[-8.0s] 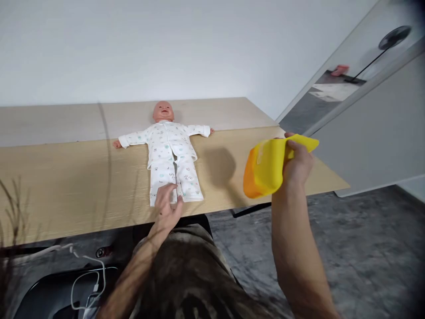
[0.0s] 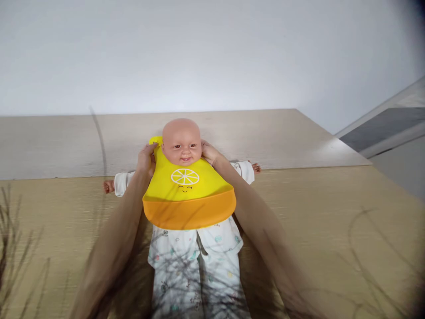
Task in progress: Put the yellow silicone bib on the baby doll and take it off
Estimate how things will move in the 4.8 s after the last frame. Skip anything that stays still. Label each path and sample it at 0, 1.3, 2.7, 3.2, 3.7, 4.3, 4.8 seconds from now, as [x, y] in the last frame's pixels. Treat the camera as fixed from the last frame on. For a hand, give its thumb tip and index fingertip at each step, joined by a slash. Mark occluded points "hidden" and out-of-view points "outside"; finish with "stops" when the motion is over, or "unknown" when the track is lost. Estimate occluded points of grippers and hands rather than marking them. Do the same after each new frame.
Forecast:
left hand: [159, 144]/[156, 147] [164, 144]/[162, 146] [163, 145]/[165, 147] [164, 144]/[163, 147] [166, 149]/[165, 152] [169, 160]/[157, 164] [166, 155]/[160, 160]

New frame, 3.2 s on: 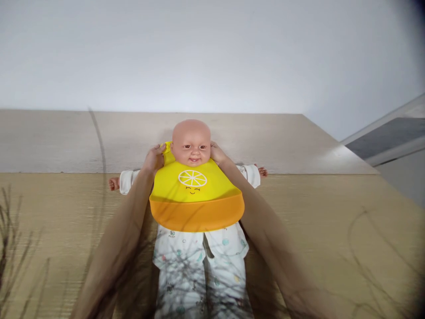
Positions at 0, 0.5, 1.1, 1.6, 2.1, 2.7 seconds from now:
left hand: [171, 143]/[169, 146] [172, 148]/[171, 152] [174, 159]/[162, 163] [172, 154]/[166, 159] [168, 150]/[166, 153] [167, 153]/[166, 150]

